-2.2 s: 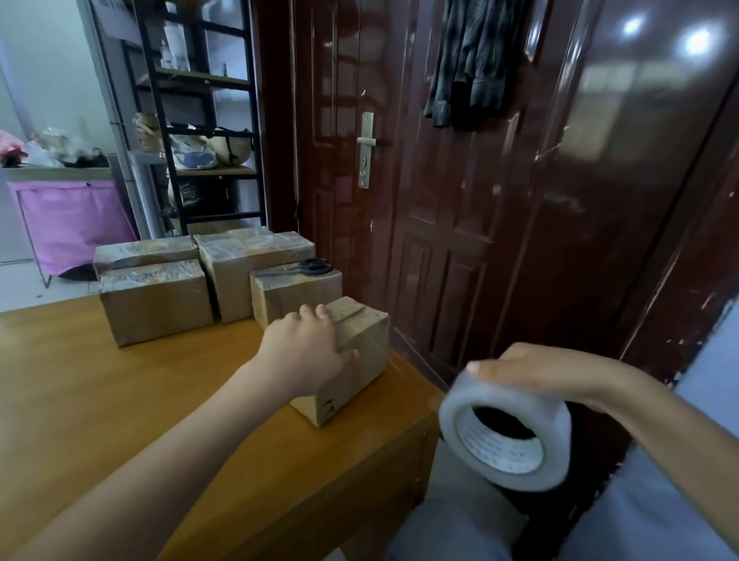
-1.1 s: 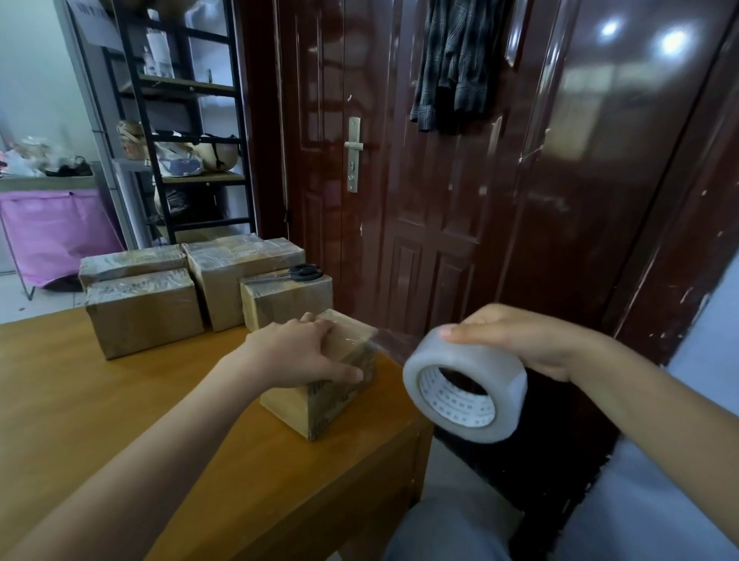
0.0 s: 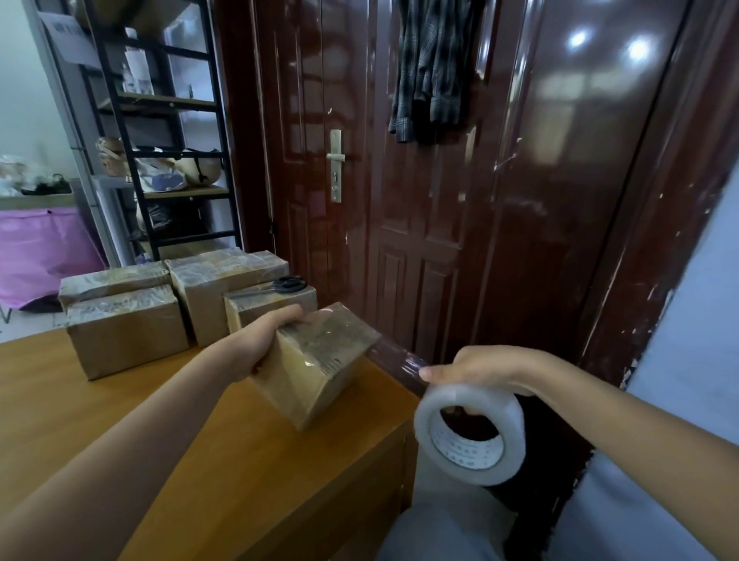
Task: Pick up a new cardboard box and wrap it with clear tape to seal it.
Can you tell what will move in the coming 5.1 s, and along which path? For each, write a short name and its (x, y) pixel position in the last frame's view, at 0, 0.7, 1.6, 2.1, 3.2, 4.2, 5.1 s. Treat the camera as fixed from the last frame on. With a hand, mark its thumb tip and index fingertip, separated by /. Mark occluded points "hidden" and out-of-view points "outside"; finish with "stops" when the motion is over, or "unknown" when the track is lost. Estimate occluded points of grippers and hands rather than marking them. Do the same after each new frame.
small cardboard box: (314, 363) (315, 378) (326, 388) (337, 386) (319, 376) (314, 393) (310, 388)
roll of clear tape: (470, 431) (453, 412) (415, 383) (451, 420) (408, 370) (421, 390) (425, 405)
left hand: (315, 320)/(309, 343) (349, 343)/(327, 330) (337, 342)/(336, 334) (354, 382)/(330, 332) (342, 369)/(325, 324) (370, 368)/(310, 368) (314, 355)/(331, 320)
right hand: (413, 374)/(441, 408) (406, 364)/(455, 374) (399, 342)/(398, 366) (408, 377)/(434, 398) (369, 327)/(399, 357) (396, 344)/(403, 377) (387, 344)/(436, 356)

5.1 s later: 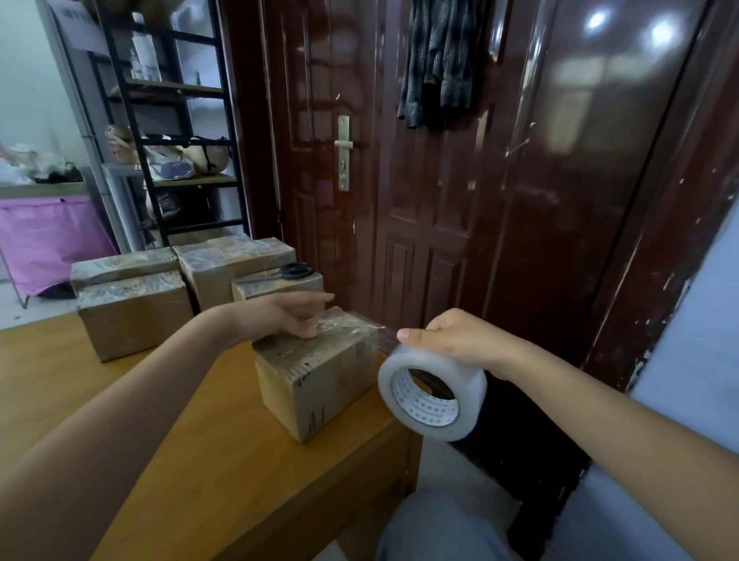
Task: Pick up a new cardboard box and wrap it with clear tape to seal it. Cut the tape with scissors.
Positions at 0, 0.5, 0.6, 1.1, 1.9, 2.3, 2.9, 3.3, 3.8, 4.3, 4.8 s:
small cardboard box: (316, 372) (314, 371) (313, 367) (310, 367) (311, 368) (315, 361) (320, 370) (317, 371) (287, 356) (275, 352) (254, 332)
roll of clear tape: (431, 391) (424, 384) (419, 369) (431, 428) (430, 418) (425, 407) (415, 399) (414, 402) (382, 377) stops
left hand: (320, 340)/(338, 306) (349, 358)/(330, 309) (349, 354)/(327, 312) (324, 339)/(320, 310) (333, 359)/(324, 314) (329, 349)/(325, 340) (351, 369)/(338, 311) (347, 358)/(362, 309) (310, 340)/(319, 293) (303, 294)/(303, 260) (350, 324)/(321, 315)
right hand: (393, 330)/(443, 343) (424, 349)/(410, 369) (430, 334)/(415, 354) (379, 359)/(407, 393) (384, 370)/(401, 397) (380, 341)/(409, 381) (390, 384)/(388, 380) (395, 383)/(385, 385) (347, 336)/(354, 360) (337, 273)/(379, 289) (296, 267)/(287, 265)

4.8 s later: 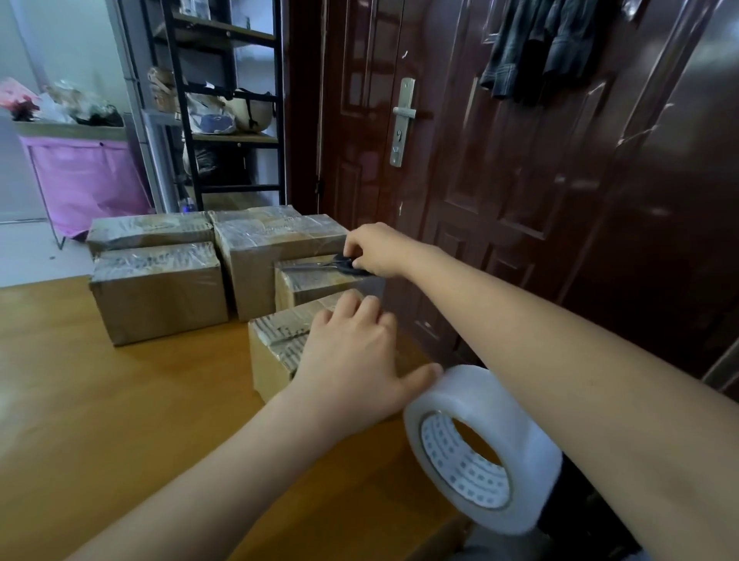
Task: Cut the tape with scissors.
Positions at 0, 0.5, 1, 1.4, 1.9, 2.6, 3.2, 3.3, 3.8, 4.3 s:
small cardboard box: (306, 347) (314, 344) (323, 347) (322, 348) (322, 348) (320, 350) (320, 350) (318, 350) stops
black-handled scissors: (333, 265) (376, 230) (470, 340) (454, 330) (462, 326) (455, 324) (475, 324) (490, 309) (361, 245) (342, 264)
left hand: (445, 361)/(388, 330) (444, 370)/(393, 291) (445, 376)/(390, 291) stops
right hand: (354, 258)/(343, 252) (403, 237)/(393, 224) (488, 359)/(492, 322) (479, 333)/(480, 306) (495, 310)/(488, 304) (473, 321)/(488, 292) (497, 314)/(506, 312) (511, 321)/(520, 306) (372, 267)/(384, 248) (383, 253)/(396, 274)

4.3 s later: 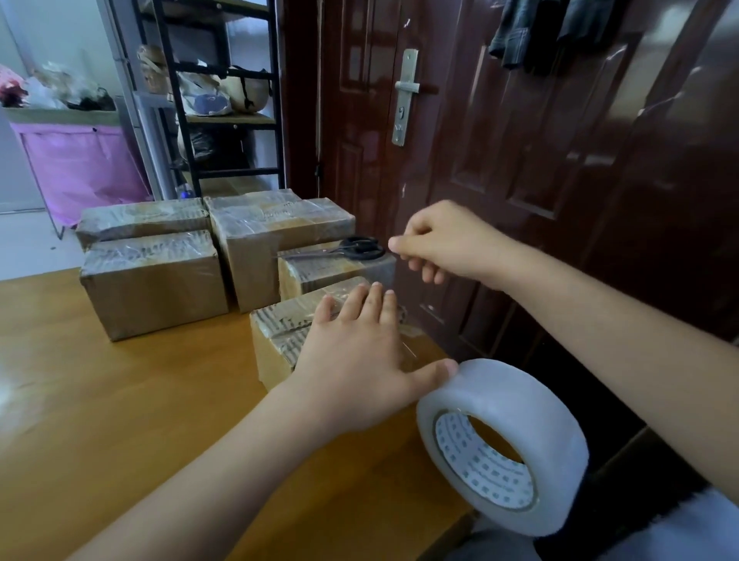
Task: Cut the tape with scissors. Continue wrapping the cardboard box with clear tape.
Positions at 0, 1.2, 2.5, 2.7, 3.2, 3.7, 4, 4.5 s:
small cardboard box: (321, 338) (320, 337) (345, 375) (356, 378) (361, 374) (352, 373) (406, 396) (398, 399)
roll of clear tape: (501, 445) (515, 461) (552, 498) (550, 499) (548, 497) (551, 502) (613, 500) outside
left hand: (458, 366)/(393, 279) (400, 332)/(385, 280) (334, 349)/(306, 330) (395, 427)/(362, 408) (373, 380)/(365, 392) (393, 435)/(370, 391) (525, 469)/(454, 384) outside
right hand: (389, 238)/(404, 260) (456, 368)/(448, 376) (497, 381)/(488, 388) (492, 385)/(482, 391) (486, 386)/(480, 392) (491, 389)/(485, 395) (570, 400)/(566, 415) (738, 363)/outside

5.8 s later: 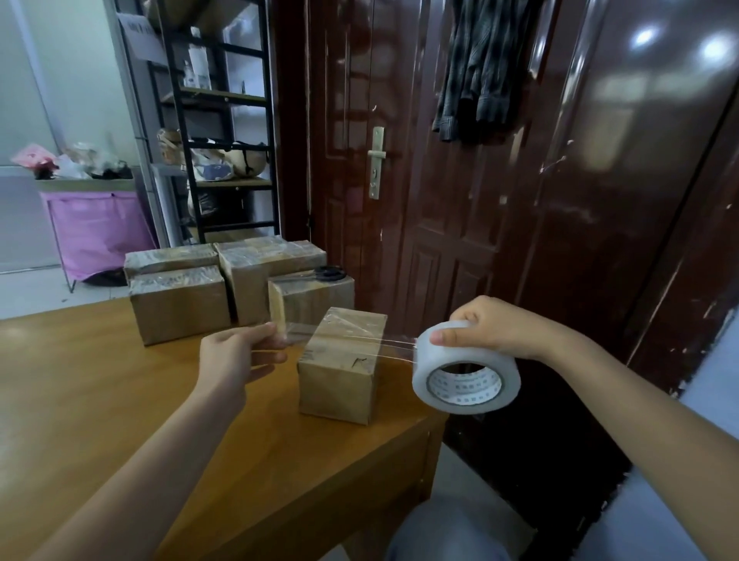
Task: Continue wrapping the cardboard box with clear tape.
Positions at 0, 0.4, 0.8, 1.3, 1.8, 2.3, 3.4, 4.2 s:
small cardboard box: (343, 363) (343, 363) (356, 365) (367, 353) (321, 365) (325, 356) (329, 368) (357, 362)
roll of clear tape: (465, 370) (456, 389) (446, 387) (445, 312) (345, 301) (527, 392) (487, 386) (495, 355)
left hand: (275, 326)/(282, 335) (282, 352)/(288, 366) (306, 366)/(309, 357) (395, 355)/(397, 295) (334, 366)/(325, 319) (330, 372)/(323, 330) (324, 392)/(320, 341) (375, 386)/(381, 314)
right hand: (419, 343)/(467, 343) (404, 361)/(456, 357) (385, 365)/(438, 350) (370, 259)/(429, 255) (375, 275)/(359, 291) (495, 349)/(520, 369) (439, 352)/(490, 349) (451, 315)/(501, 315)

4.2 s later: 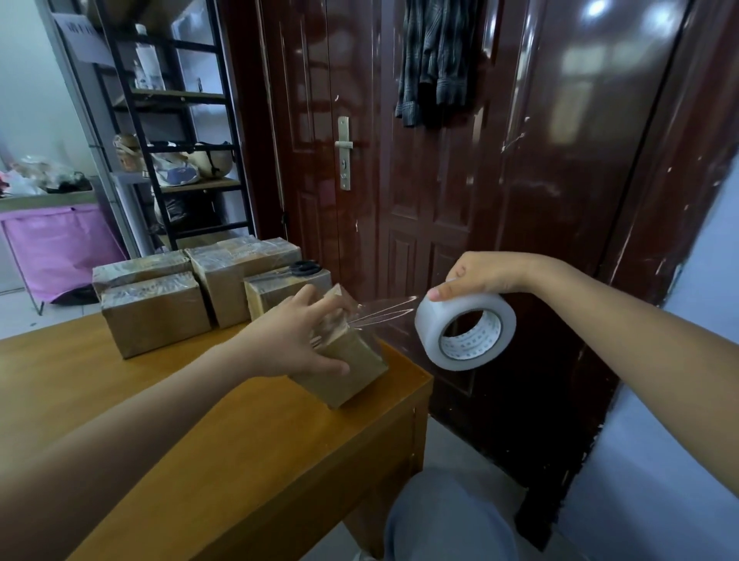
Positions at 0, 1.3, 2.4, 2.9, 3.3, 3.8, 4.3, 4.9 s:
small cardboard box: (335, 349) (351, 353) (327, 360) (330, 361) (339, 348) (318, 359) (323, 362) (357, 364)
roll of clear tape: (465, 329) (435, 330) (538, 386) (540, 399) (529, 365) (480, 386) (481, 383) (460, 389)
left hand: (356, 371)/(356, 302) (383, 364)/(380, 302) (325, 376)/(328, 315) (354, 383)/(381, 314) (351, 368)/(350, 295) (319, 384)/(305, 319) (349, 389)/(361, 313) (361, 389)/(338, 337)
right hand: (422, 296)/(469, 291) (434, 274)/(434, 313) (488, 360)/(526, 367) (494, 368)/(537, 372) (491, 330)/(525, 343) (429, 355)/(475, 350) (431, 354)/(477, 349) (409, 351)/(457, 348)

